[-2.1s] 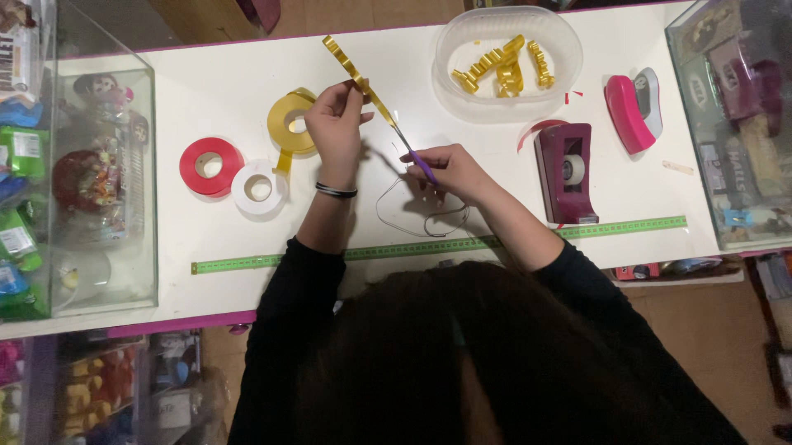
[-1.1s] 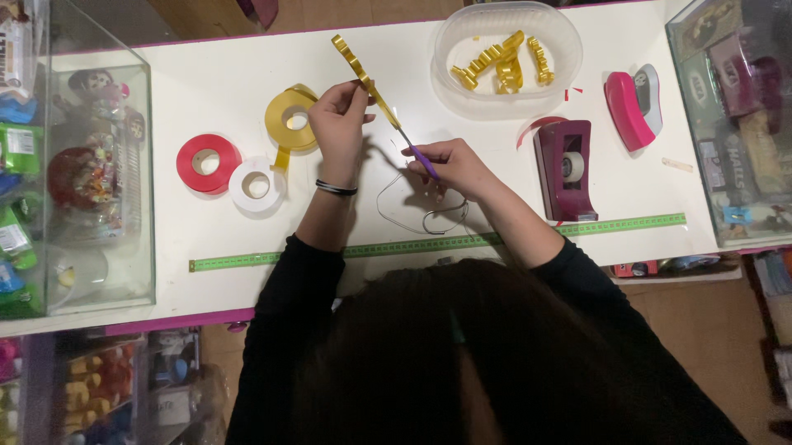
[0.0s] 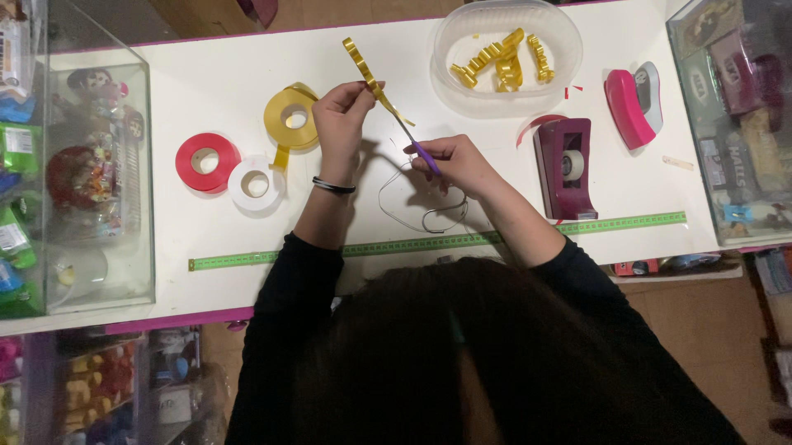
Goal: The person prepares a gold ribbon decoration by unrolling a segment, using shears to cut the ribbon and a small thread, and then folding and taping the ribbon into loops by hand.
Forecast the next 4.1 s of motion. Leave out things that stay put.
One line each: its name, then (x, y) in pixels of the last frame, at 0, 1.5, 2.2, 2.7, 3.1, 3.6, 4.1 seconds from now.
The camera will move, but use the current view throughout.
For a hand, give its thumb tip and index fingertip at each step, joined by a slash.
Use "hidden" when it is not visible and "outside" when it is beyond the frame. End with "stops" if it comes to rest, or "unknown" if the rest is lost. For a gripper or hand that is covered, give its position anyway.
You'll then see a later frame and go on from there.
curled gold ribbon strip: (371, 82) (382, 94) (364, 87) (424, 125) (409, 120) (412, 127) (412, 126)
pink and purple scissors: (418, 148) (418, 148) (416, 141) (433, 140) (425, 130) (425, 131) (425, 123)
left hand: (374, 89)/(377, 89) (382, 100)/(386, 93) (366, 93)/(369, 89) (421, 128)/(417, 127) (410, 117)/(412, 118) (414, 126)/(415, 125) (410, 127)/(412, 124)
right hand: (412, 163)/(405, 153) (409, 165)/(409, 151) (408, 164)/(411, 146) (421, 162)/(443, 107) (437, 151)/(425, 122) (437, 152)/(419, 130) (430, 133)/(423, 111)

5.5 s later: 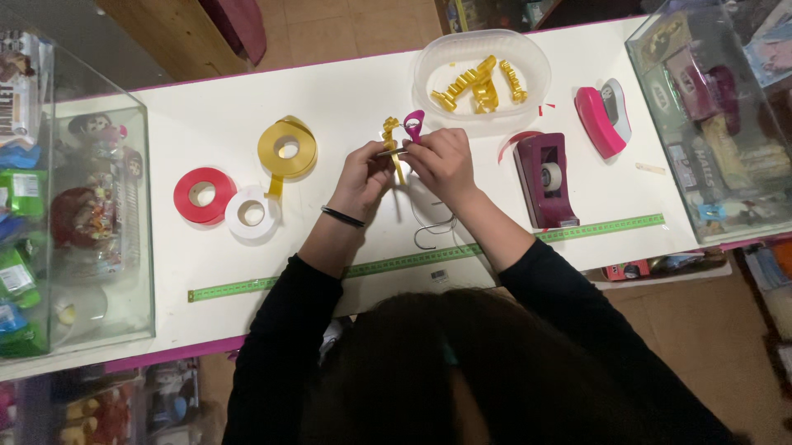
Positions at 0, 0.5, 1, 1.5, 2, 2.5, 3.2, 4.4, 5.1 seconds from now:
curled gold ribbon strip: (394, 146) (398, 143) (403, 137) (402, 142) (397, 147) (386, 145) (345, 126) (405, 141) (391, 140)
pink and purple scissors: (412, 142) (413, 145) (417, 145) (416, 149) (410, 152) (407, 154) (407, 172) (432, 142) (425, 147)
left hand: (386, 142)/(388, 144) (397, 149)/(398, 153) (396, 143)/(402, 146) (404, 151)/(407, 150) (402, 156)/(401, 155) (389, 149)/(387, 151) (351, 133)/(351, 129) (406, 154)/(408, 151) (400, 149)/(397, 148)
right hand: (400, 150)/(404, 145) (398, 154)/(409, 156) (404, 148)/(416, 156) (404, 149)/(417, 159) (399, 161)/(407, 161) (396, 170)/(405, 167) (394, 192)/(400, 186) (412, 155)/(421, 147) (405, 162)/(414, 156)

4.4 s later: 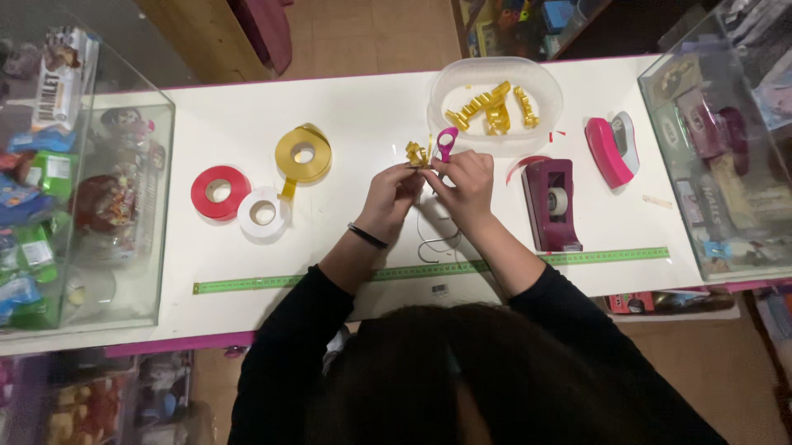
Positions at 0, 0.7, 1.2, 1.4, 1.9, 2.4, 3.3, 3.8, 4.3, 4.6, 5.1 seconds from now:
curled gold ribbon strip: (417, 156) (403, 154) (397, 150) (396, 151) (372, 134) (395, 143) (413, 161) (405, 159) (372, 128) (400, 142) (424, 157)
pink and purple scissors: (443, 158) (436, 162) (437, 169) (435, 170) (449, 155) (449, 153) (440, 162) (439, 171) (438, 196) stops
left hand: (417, 168)/(419, 165) (411, 163)/(409, 162) (406, 157)/(403, 158) (403, 158)/(403, 159) (379, 141)/(379, 139) (401, 153)/(402, 152) (418, 164)/(418, 164) (407, 160)/(406, 162) (380, 141)/(380, 138) (399, 155)/(399, 147) (420, 170)/(421, 162)
right hand: (423, 169)/(432, 162) (415, 176)/(424, 170) (416, 182)/(425, 175) (415, 187)/(423, 178) (420, 172)/(431, 163) (423, 168)/(433, 156) (415, 172)/(427, 172) (414, 184)/(424, 178) (424, 207)/(428, 193) (436, 181)/(439, 170) (427, 168)/(423, 166)

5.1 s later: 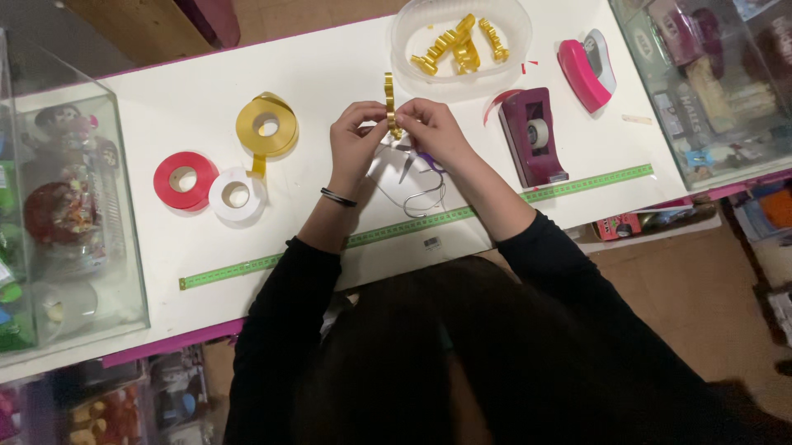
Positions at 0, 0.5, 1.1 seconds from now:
curled gold ribbon strip: (391, 106) (501, 18) (493, 28)
left hand: (390, 121)/(389, 111) (405, 122)/(406, 116) (406, 121)/(408, 114)
right hand: (397, 119)/(392, 117) (508, 29)/(506, 36) (511, 22)/(511, 25)

